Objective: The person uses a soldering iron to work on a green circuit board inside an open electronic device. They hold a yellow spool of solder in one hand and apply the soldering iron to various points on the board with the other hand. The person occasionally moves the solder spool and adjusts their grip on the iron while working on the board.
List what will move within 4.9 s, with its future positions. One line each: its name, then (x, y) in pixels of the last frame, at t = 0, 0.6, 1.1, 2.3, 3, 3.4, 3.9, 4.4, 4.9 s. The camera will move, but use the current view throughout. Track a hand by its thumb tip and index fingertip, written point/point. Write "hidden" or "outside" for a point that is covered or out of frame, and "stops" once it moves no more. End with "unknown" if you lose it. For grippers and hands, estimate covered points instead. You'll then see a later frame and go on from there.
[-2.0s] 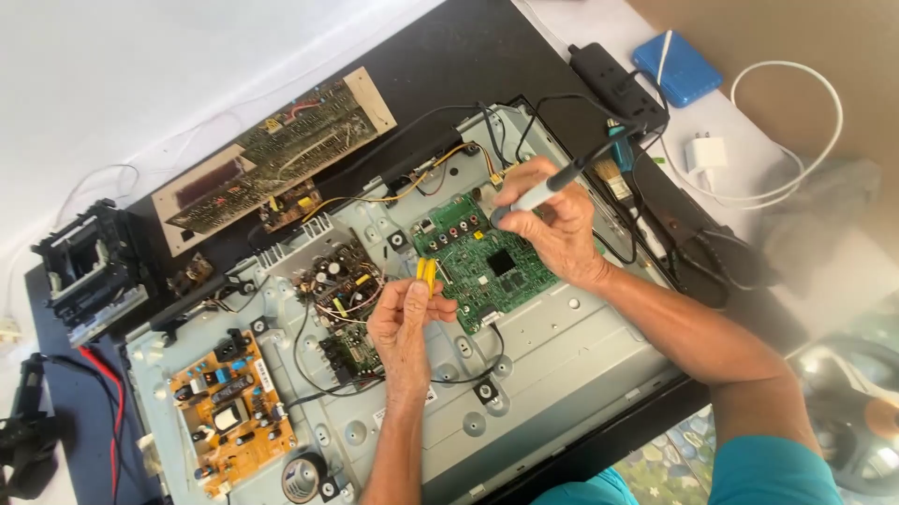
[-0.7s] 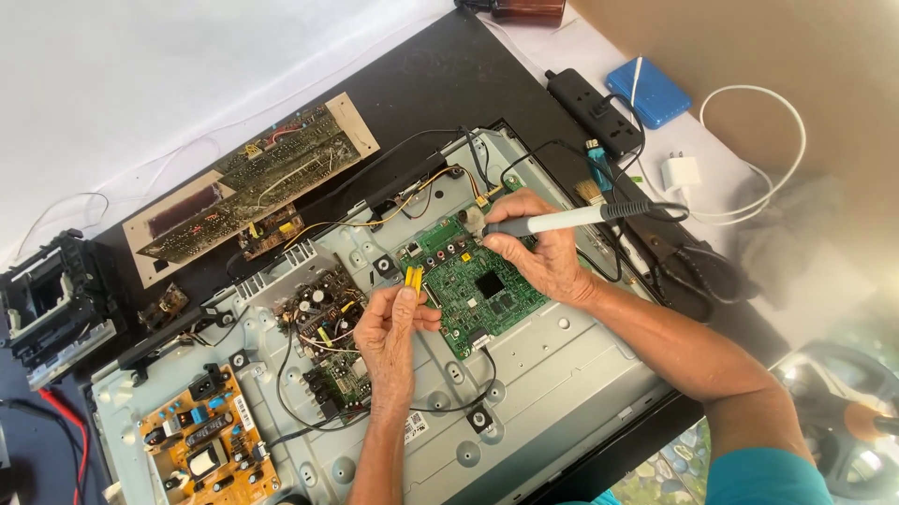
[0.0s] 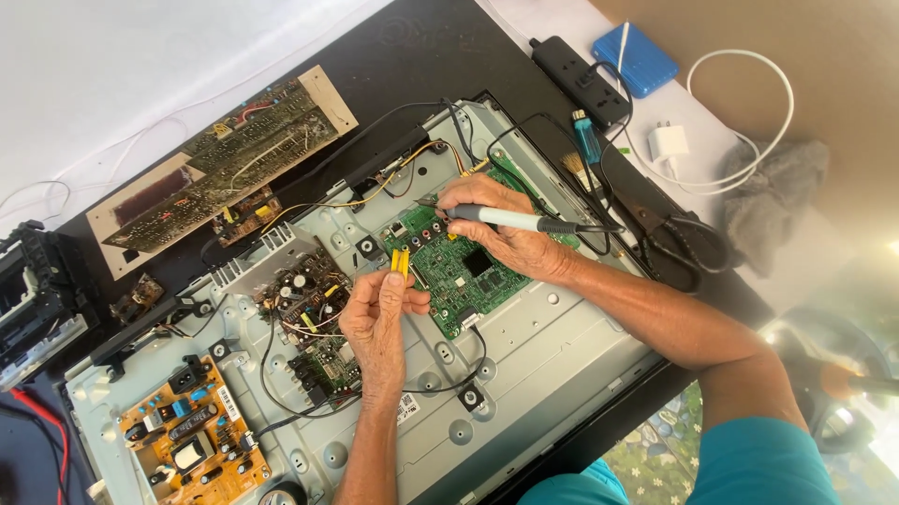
soldering iron with white and grey handle: (506, 217) (511, 200) (522, 216) (521, 222) (521, 214) (517, 218) stops
small yellow solder spool: (400, 262) (403, 263) (408, 260) (411, 257) (417, 260) (423, 257) stops
left hand: (392, 270)/(408, 273) (395, 268)/(412, 275) (403, 271)/(415, 271) (410, 268)/(415, 268) (415, 269)/(424, 273) (425, 267)/(427, 267) stops
right hand: (445, 221)/(438, 199) (449, 218)/(447, 201) (456, 231)/(459, 217) stops

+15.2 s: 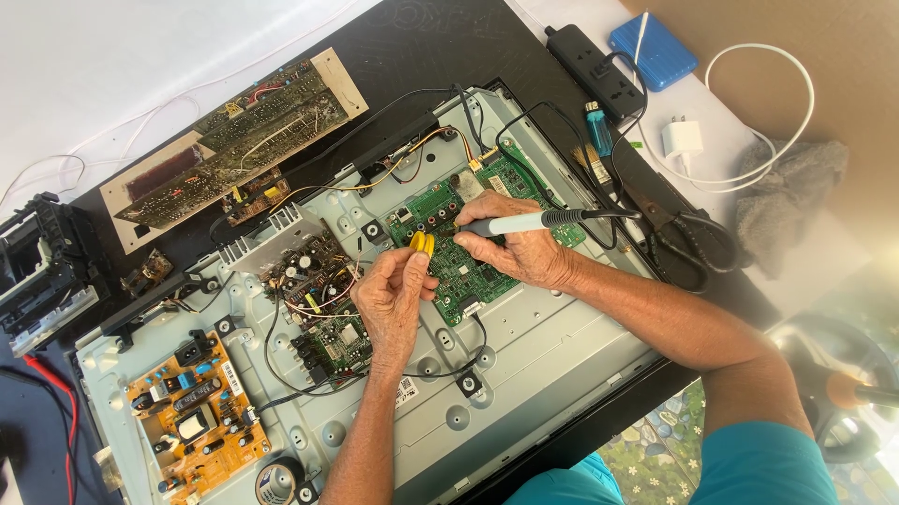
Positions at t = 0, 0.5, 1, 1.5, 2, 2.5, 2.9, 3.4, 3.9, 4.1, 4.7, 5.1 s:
right hand: (457, 233)/(460, 220) (456, 233)/(460, 219) (455, 233)/(460, 218) (456, 234)/(461, 217) (465, 234)/(470, 219) (457, 232)/(462, 219) (456, 231)/(461, 219) (455, 236)/(459, 220) (460, 230)/(461, 217) (457, 235)/(460, 223) (472, 233)/(482, 226) (469, 237)/(479, 224)

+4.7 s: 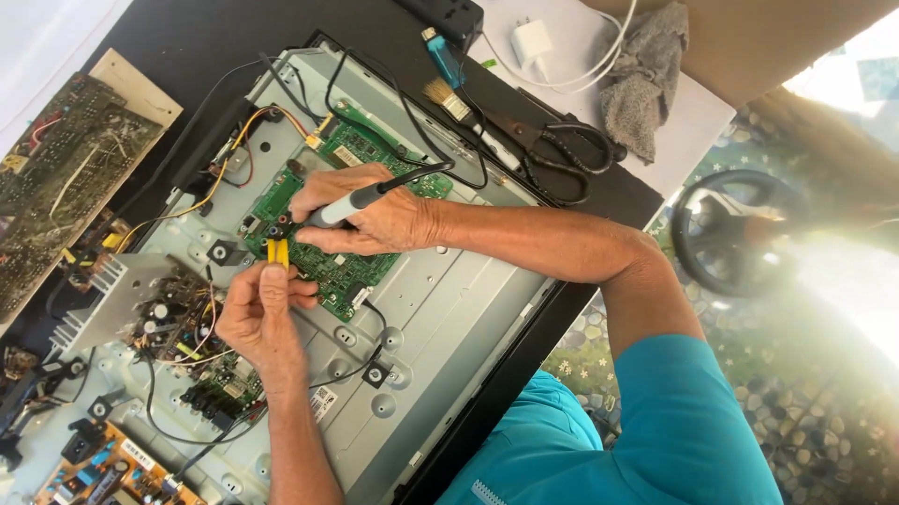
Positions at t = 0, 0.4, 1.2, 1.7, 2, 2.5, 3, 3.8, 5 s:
soldering iron with white and grey handle: (337, 210) (337, 205) (335, 210) (353, 195) (362, 193) (354, 196) stops
small yellow solder spool: (278, 254) (278, 253) (274, 259) (262, 263) stops
left hand: (273, 265)/(282, 264) (271, 267)/(280, 267) (266, 272)/(279, 275) (259, 271)/(275, 272) stops
right hand: (293, 233)/(307, 220) (300, 235)/(305, 218) (293, 238)/(286, 227) (296, 230)/(290, 216) stops

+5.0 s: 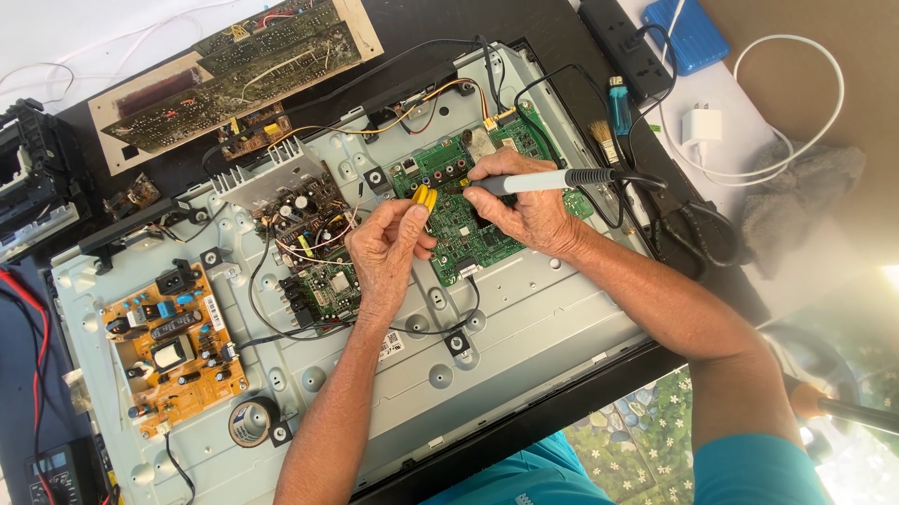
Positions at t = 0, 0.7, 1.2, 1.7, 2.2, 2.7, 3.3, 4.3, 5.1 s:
soldering iron with white and grey handle: (532, 181) (530, 177) (533, 176) (537, 183) (552, 177) (556, 162) (546, 162) (544, 172) (552, 169)
small yellow solder spool: (424, 196) (421, 196) (420, 197) (422, 200) (424, 202) (448, 216) stops
left hand: (423, 203)/(428, 210) (418, 203)/(425, 210) (419, 203)/(423, 209) (422, 206)/(424, 209) (423, 207)/(425, 212) (447, 225)/(443, 222) (445, 221)/(440, 221) (439, 223)/(435, 227) (440, 219)/(435, 226)
right hand: (465, 185)/(473, 173) (467, 184)/(473, 172) (466, 182)/(470, 170) (467, 188)/(471, 174) (478, 182)/(482, 172) (492, 169)/(494, 170) (484, 170)/(487, 172) (483, 182)/(485, 185) (481, 181)/(484, 186)

